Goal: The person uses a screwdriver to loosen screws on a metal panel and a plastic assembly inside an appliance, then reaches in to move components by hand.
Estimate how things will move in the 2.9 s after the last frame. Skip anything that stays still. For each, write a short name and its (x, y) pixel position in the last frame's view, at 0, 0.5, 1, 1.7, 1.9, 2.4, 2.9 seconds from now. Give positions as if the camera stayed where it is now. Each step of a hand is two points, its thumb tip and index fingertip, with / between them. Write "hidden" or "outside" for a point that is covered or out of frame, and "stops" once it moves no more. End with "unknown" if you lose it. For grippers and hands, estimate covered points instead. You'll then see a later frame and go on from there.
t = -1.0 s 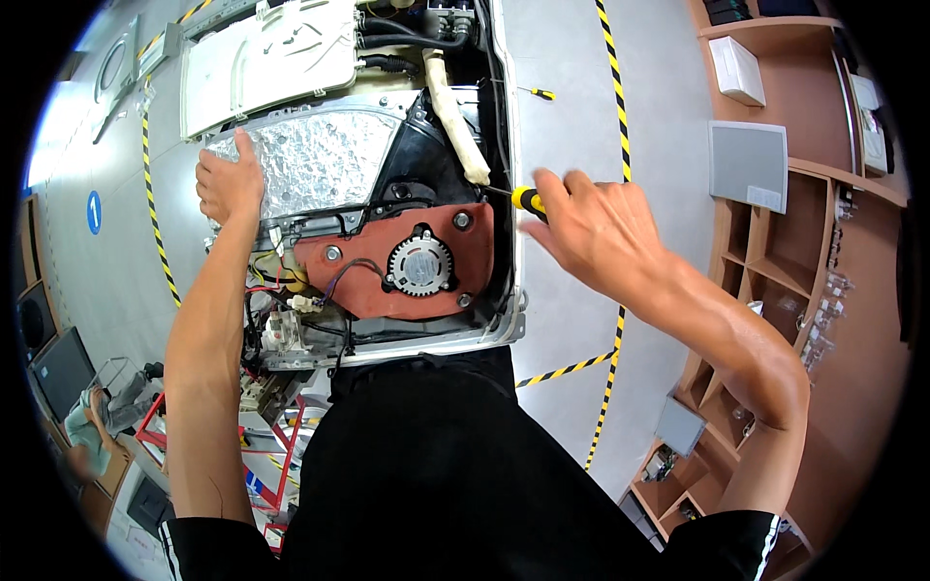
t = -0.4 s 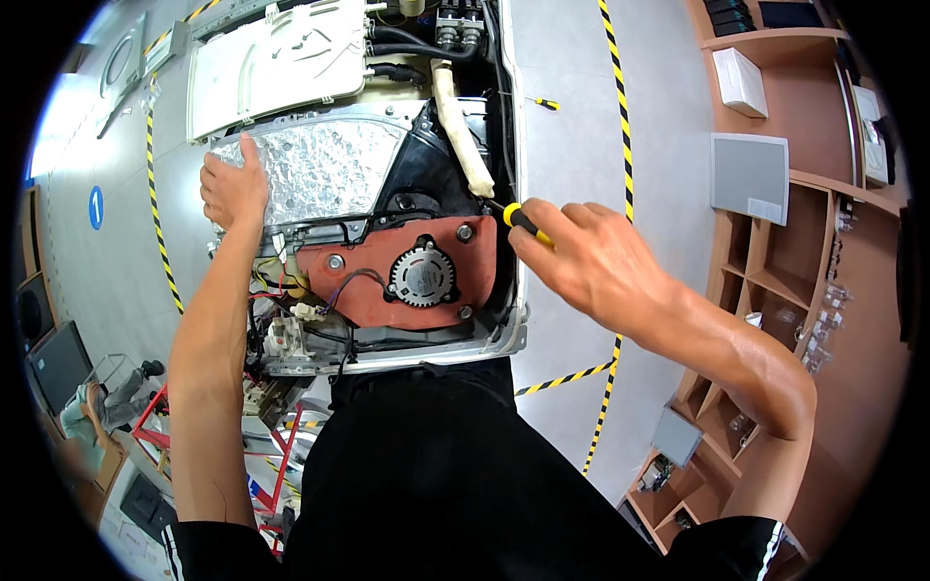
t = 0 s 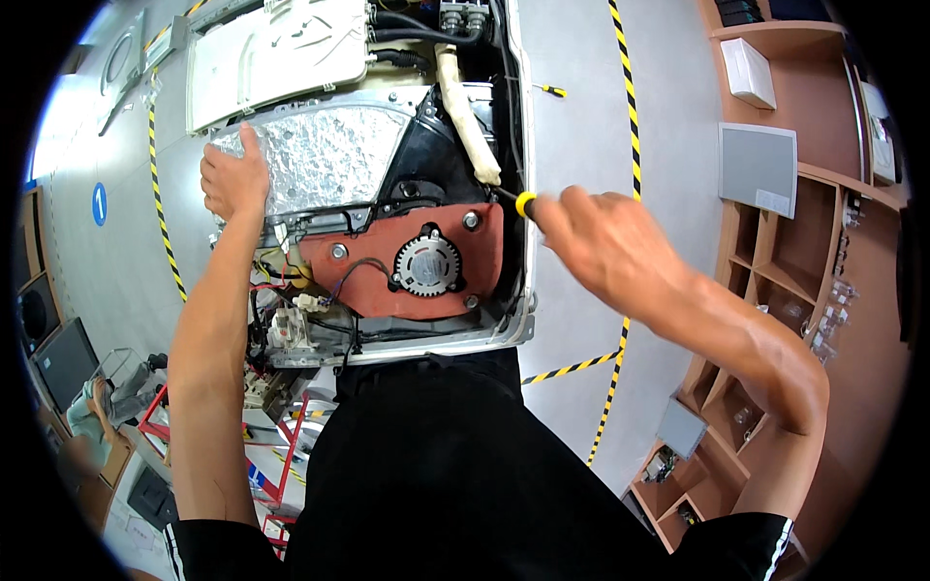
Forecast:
right hand: (527, 240)/(563, 222) (547, 215)/(576, 208) (567, 217)/(577, 207) (548, 227)/(559, 218) (551, 211)/(563, 205) (570, 213)/(577, 204) (551, 209)/(573, 196)

